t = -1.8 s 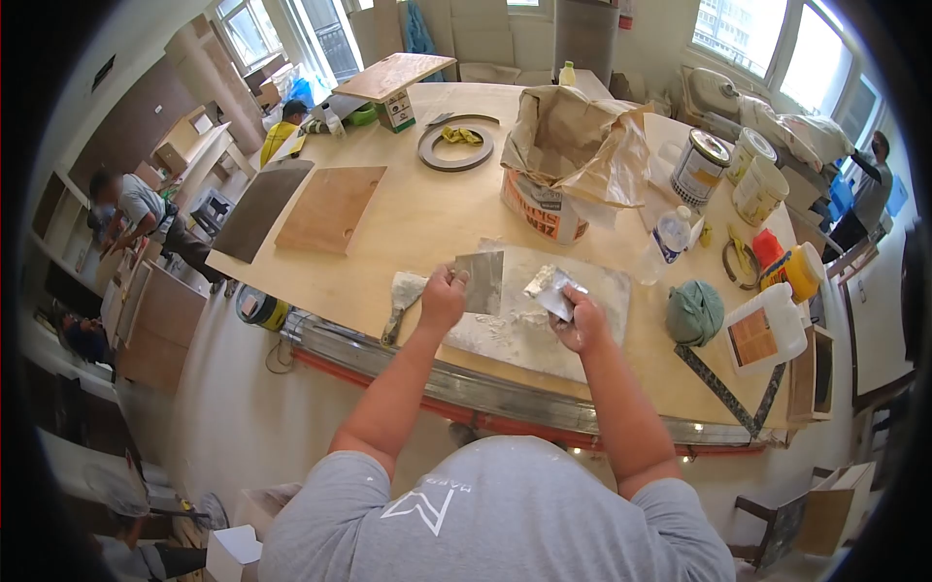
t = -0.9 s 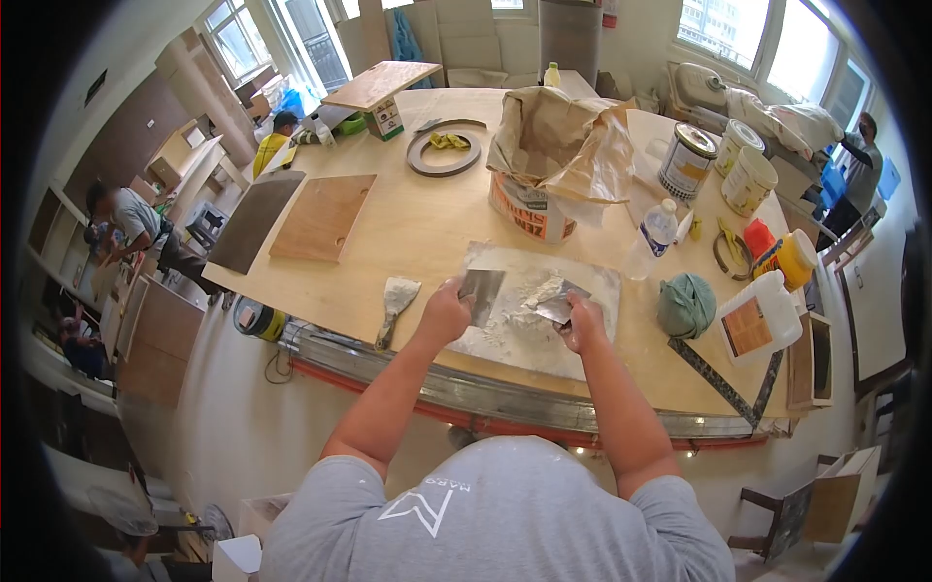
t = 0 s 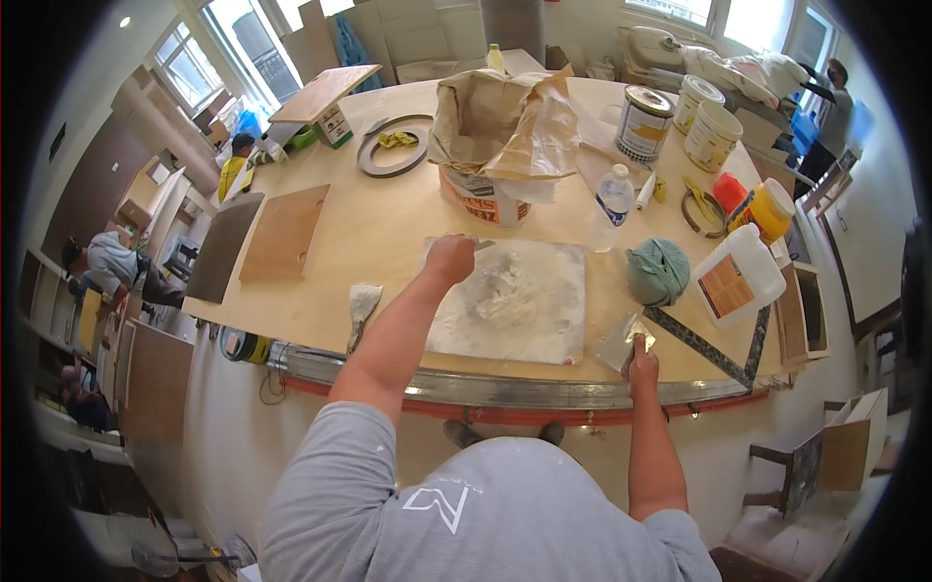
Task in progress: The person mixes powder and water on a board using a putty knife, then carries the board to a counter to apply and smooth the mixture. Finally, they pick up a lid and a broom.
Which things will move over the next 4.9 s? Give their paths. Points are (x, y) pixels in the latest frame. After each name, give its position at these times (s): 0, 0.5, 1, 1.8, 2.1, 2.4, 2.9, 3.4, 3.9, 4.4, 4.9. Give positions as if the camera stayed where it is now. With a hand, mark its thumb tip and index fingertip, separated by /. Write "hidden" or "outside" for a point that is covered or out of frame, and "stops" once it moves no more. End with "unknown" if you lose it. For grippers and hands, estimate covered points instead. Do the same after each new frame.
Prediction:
flat metal scraper blade: (476, 244) (524, 251) (519, 306) (500, 269) (464, 345) (491, 363) (478, 298) (489, 302) (474, 252) (486, 273) (480, 285)
left hand: (466, 252)/(472, 250) (513, 258)/(521, 257) (504, 300)/(510, 302) (496, 278)/(489, 275) (468, 343)/(463, 338) (494, 359)/(486, 354) (480, 289)/(479, 286) (477, 306)/(483, 305) (467, 267)/(477, 262) (469, 281)/(476, 271) (482, 289)/(478, 288)

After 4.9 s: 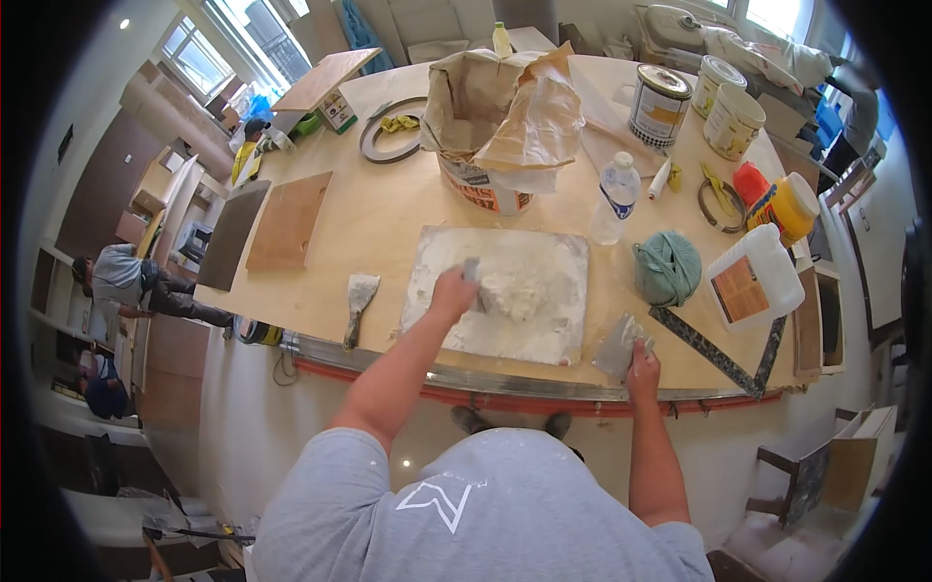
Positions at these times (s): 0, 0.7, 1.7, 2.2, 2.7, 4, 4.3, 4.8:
flat metal scraper blade: (473, 279) (505, 331) (479, 289) (480, 286) (480, 303) hidden (431, 267) (440, 307)
flat metal scraper blade: (622, 346) (619, 348) (622, 346) (620, 345) (618, 347) (512, 281) (485, 311) (510, 283)
left hand: (474, 284)/(471, 282) (496, 325)/(493, 321) (469, 297)/(477, 293) (462, 288)/(466, 284) (473, 309)/(469, 307) (434, 307)/(447, 297) (426, 257)/(435, 262) (437, 300)/(434, 290)
right hand: (641, 338)/(629, 349) (638, 339)/(628, 357) (642, 338)/(629, 353) (640, 338)/(628, 353) (638, 340)/(625, 345) (527, 276)/(514, 275) (502, 293)/(489, 291) (529, 282)/(520, 280)

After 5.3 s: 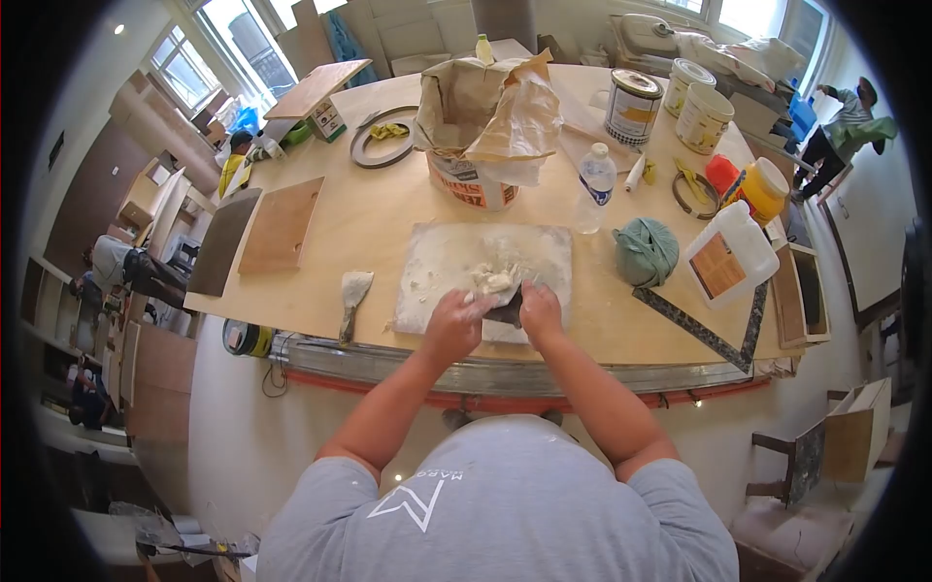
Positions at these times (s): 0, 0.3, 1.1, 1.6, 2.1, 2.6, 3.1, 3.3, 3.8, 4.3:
flat metal scraper blade: (484, 301) (492, 261) (441, 351) (400, 305) (451, 288) (470, 269) (503, 247) (542, 256) (501, 274) (459, 337)
flat metal scraper blade: (505, 304) (545, 320) (610, 325) stops
left hand: (474, 307)/(493, 296) (473, 267)/(481, 257) (434, 353)/(425, 353) (391, 302)/(391, 304) (446, 289)/(443, 283) (467, 271)/(462, 265) (494, 255)/(501, 257) (527, 260)/(530, 263) (488, 277)/(490, 281) (451, 322)/(449, 315)
right hand: (525, 283)/(522, 294) (551, 317)/(557, 317) (629, 320)/(618, 318) (629, 322)/(620, 321) (628, 323)/(622, 323) (630, 320)/(621, 321) (627, 325)/(619, 324) (629, 322)/(622, 318) stops

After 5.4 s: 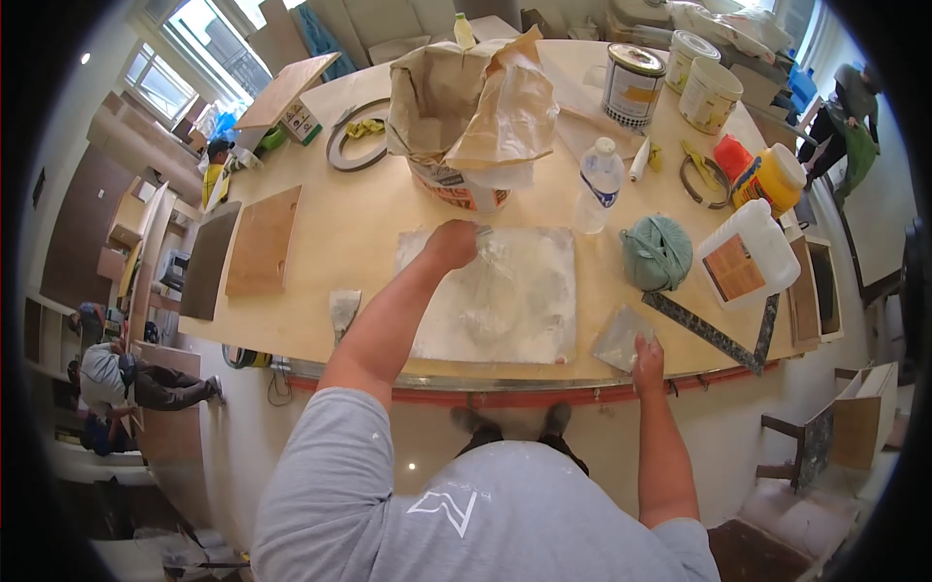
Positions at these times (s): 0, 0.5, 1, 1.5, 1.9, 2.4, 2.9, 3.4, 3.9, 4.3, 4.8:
flat metal scraper blade: (482, 233) (429, 329) (480, 270) (477, 348) (492, 284) (489, 290) (506, 270) (439, 341) (481, 312) (422, 309) (446, 321)
flat metal scraper blade: (622, 339) (620, 339) (620, 339) (621, 342) (622, 343) (622, 340) (621, 338) (622, 340) (621, 341) (575, 340) (492, 302)
left hand: (469, 239)/(475, 232) (424, 325)/(427, 316) (465, 278)/(462, 271) (463, 341)/(461, 334) (476, 299)/(480, 294) (465, 298)/(476, 295) (490, 273)/(503, 269) (431, 327)/(430, 326) (466, 323)/(477, 314) (415, 312)/(413, 304) (429, 355)/(443, 333)
right hand: (641, 335)/(633, 332) (639, 333)/(631, 334) (638, 334)/(630, 334) (639, 333)/(630, 338) (640, 335)/(632, 341) (641, 333)/(632, 332) (640, 333)/(633, 330) (640, 332)/(631, 330) (637, 335)/(630, 339) (586, 332)/(577, 330) (503, 293)/(487, 287)

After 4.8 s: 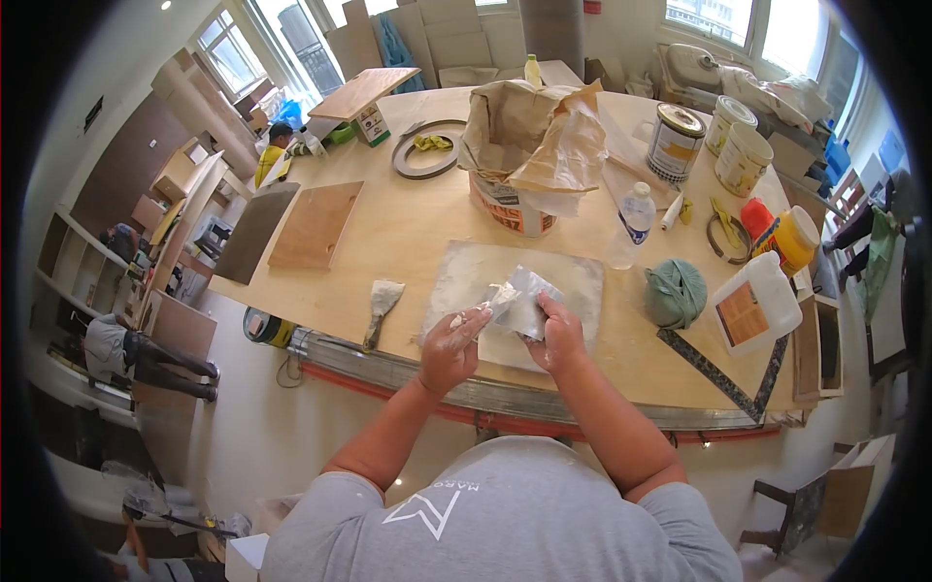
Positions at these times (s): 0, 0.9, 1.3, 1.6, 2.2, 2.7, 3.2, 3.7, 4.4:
flat metal scraper blade: (492, 304) (433, 330) (434, 335) (434, 329) (416, 346) (612, 485) (760, 578) hidden hidden
flat metal scraper blade: (530, 301) (528, 323) (577, 348) (577, 348) (566, 395) outside outside hidden hidden
square mixing board with putty: (513, 306) (513, 306) (513, 306) (513, 306) (506, 349) (681, 510) outside hidden hidden
left hand: (470, 332)/(489, 313) (427, 311)/(426, 308) (423, 313)/(423, 315) (421, 309)/(424, 313) (398, 351)/(397, 341) (612, 469)/(614, 471) (777, 567)/(769, 570) unknown
right hand: (541, 295)/(528, 289) (550, 321)/(535, 315) (590, 337)/(588, 341) (590, 342)/(587, 346) (583, 389)/(581, 387) outside/(682, 581) outside unknown

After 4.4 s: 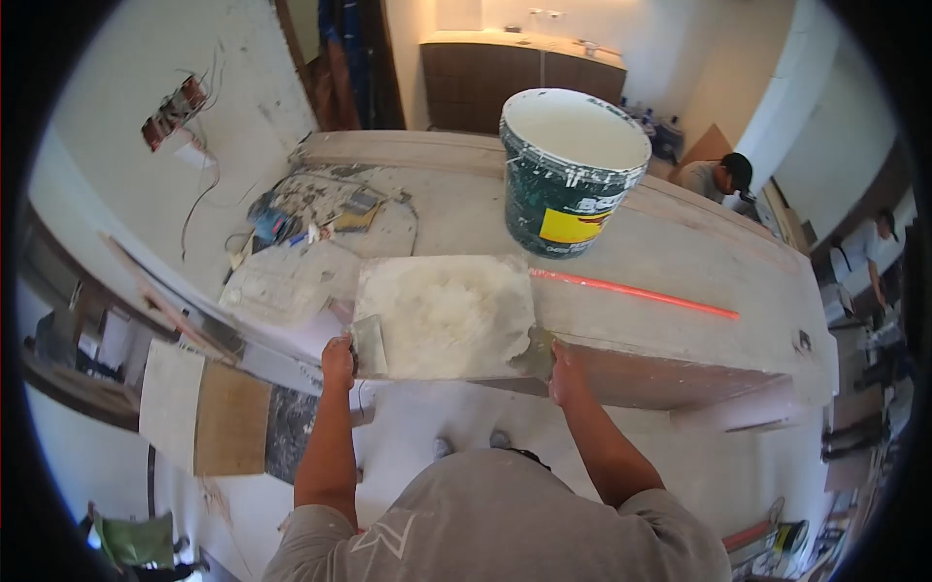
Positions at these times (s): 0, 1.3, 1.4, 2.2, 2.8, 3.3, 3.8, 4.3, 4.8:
flat metal scraper blade: (368, 346) (384, 319) (383, 327) (380, 425) (308, 514) outside hidden outside outside
flat metal scraper blade: (533, 354) (429, 316) (425, 318) (400, 406) (323, 494) outside outside outside outside
left hand: (347, 332)/(353, 342) (395, 328)/(381, 322) (392, 335)/(377, 331) (393, 431)/(378, 436) (317, 520)/(310, 522) outside unknown
right hand: (555, 340)/(545, 349) (437, 326)/(444, 339) (461, 324)/(466, 332) (530, 271)/(531, 264) (506, 266)/(510, 250) (250, 356)/(241, 334) outside outside outside

